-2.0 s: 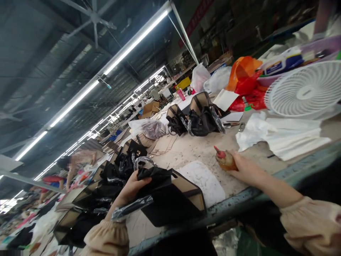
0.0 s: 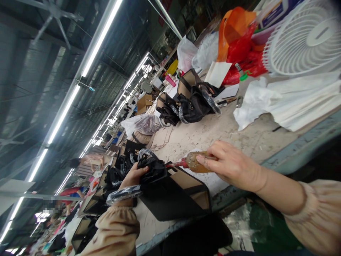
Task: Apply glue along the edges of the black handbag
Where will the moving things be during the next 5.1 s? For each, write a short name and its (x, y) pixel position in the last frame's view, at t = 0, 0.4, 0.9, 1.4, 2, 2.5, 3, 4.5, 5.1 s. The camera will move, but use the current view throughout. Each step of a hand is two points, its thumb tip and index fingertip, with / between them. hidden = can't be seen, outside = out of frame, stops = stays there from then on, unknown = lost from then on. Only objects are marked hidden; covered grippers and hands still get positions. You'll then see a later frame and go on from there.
black handbag with wrapped handles: (169, 192) (170, 193) (170, 193) (169, 193) (170, 193) (172, 203) (171, 203) (171, 200) (172, 200)
amber glue bottle with red nozzle: (199, 162) (199, 162) (199, 161) (199, 161) (202, 161) (206, 166) (206, 164) (213, 171) (207, 168)
left hand: (151, 168)/(151, 164) (151, 168)/(152, 164) (151, 167)/(152, 164) (152, 167)/(153, 164) (152, 167)/(153, 163) (155, 169)/(152, 167) (156, 170)/(154, 168) (158, 172)/(157, 172) (159, 172)/(157, 171)
right hand: (209, 162)/(199, 160) (211, 161)/(198, 160) (212, 159)/(198, 159) (211, 159)/(200, 160) (213, 159)/(202, 160) (223, 164)/(204, 165) (223, 162)/(202, 162) (229, 166)/(211, 169) (227, 166)/(205, 165)

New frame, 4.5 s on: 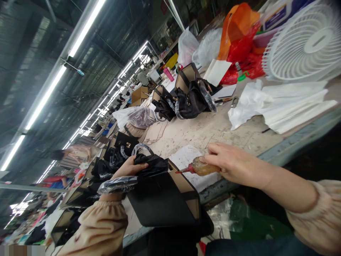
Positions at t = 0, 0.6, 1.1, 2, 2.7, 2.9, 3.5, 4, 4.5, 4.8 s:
black handbag with wrapped handles: (161, 193) (161, 193) (160, 193) (161, 194) (161, 194) (161, 194) (160, 194) (159, 195) (159, 193) (157, 186)
amber glue bottle with red nozzle: (204, 166) (199, 163) (207, 170) (206, 169) (212, 177) (213, 179) (212, 178) (213, 180) (214, 182) (211, 177)
left hand: (150, 165)/(148, 165) (150, 166)/(148, 165) (151, 166)/(147, 166) (150, 166)/(144, 167) (152, 166)/(148, 164) (151, 166)/(148, 165) (152, 167)/(148, 166) (151, 167)/(146, 167) (149, 167)/(144, 167) (145, 167)/(141, 167)
right hand: (220, 163)/(203, 164) (218, 162)/(197, 160) (221, 166)/(209, 170) (222, 165)/(203, 166) (221, 172)/(215, 176) (222, 173)/(216, 178) (221, 173)/(213, 177) (222, 175)/(212, 179) (223, 175)/(212, 179) (221, 173)/(208, 173)

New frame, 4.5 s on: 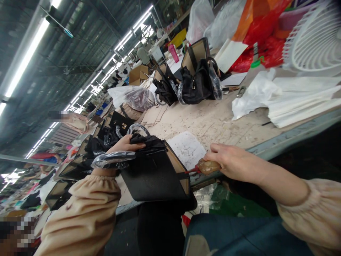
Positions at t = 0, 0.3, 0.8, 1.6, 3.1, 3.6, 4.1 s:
amber glue bottle with red nozzle: (208, 166) (206, 162) (202, 162) (201, 169) stops
left hand: (146, 147)/(141, 147) (142, 146)/(137, 146) (141, 153)/(136, 155) (143, 155)/(140, 156) (146, 155)/(142, 155) stops
right hand: (218, 161)/(206, 163) (215, 159)/(203, 158) (213, 160)/(200, 157) (211, 166)/(201, 163) stops

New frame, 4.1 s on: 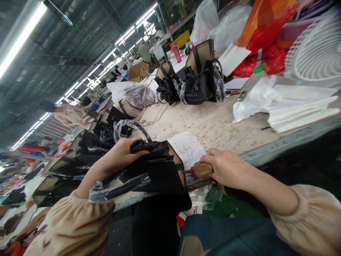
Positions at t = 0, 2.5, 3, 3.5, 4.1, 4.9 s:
black handbag with wrapped handles: (156, 170) (153, 149) (155, 149) (161, 149) (161, 154) (174, 145)
amber glue bottle with red nozzle: (202, 170) (226, 127) stops
left hand: (148, 152)/(142, 152) (142, 162)/(144, 156) (153, 164)/(151, 159) (166, 168)/(170, 165) (173, 173)/(179, 170) (190, 164)/(193, 165)
right hand: (212, 166)/(202, 164) (230, 138)/(247, 122) (184, 163)/(176, 151) (176, 171)/(179, 178) (185, 162)/(186, 164) (183, 174)/(186, 173)

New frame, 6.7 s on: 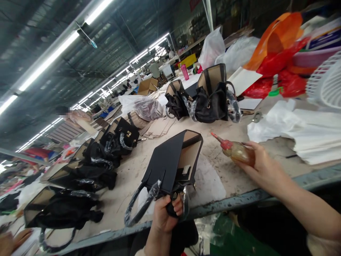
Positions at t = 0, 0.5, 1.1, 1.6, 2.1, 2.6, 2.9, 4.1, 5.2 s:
black handbag with wrapped handles: (172, 164) (169, 167) (172, 174) stops
amber glue bottle with red nozzle: (238, 152) (267, 164) (265, 181) (251, 190) (248, 189) (246, 188) (247, 191) (248, 188) (247, 194)
left hand: (172, 196)/(173, 204) (174, 198)/(175, 205) (177, 202)/(178, 208) (179, 202)/(179, 207) stops
right hand: (239, 160)/(242, 143) (268, 172)/(275, 155) (269, 183)/(272, 170) (250, 187)/(252, 175) (245, 186)/(248, 176) (243, 183)/(247, 175) (242, 182)/(246, 175) (244, 183)/(248, 174) (243, 182)/(247, 178)

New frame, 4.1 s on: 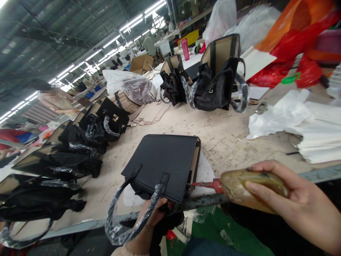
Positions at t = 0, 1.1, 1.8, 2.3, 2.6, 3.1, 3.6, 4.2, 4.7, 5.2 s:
amber glue bottle with red nozzle: (248, 188) (246, 195) (246, 190) (247, 187) (246, 185) (243, 183) (238, 169) (238, 171) (233, 158) (236, 170)
right hand: (246, 184)/(250, 173) (244, 183)/(247, 176) (247, 191)/(249, 180) (247, 187)/(249, 178) (246, 183)/(249, 175) (245, 177)/(248, 172) (239, 163)/(244, 160) (239, 161)/(243, 160) (235, 153)/(240, 151) (238, 159)/(240, 159)

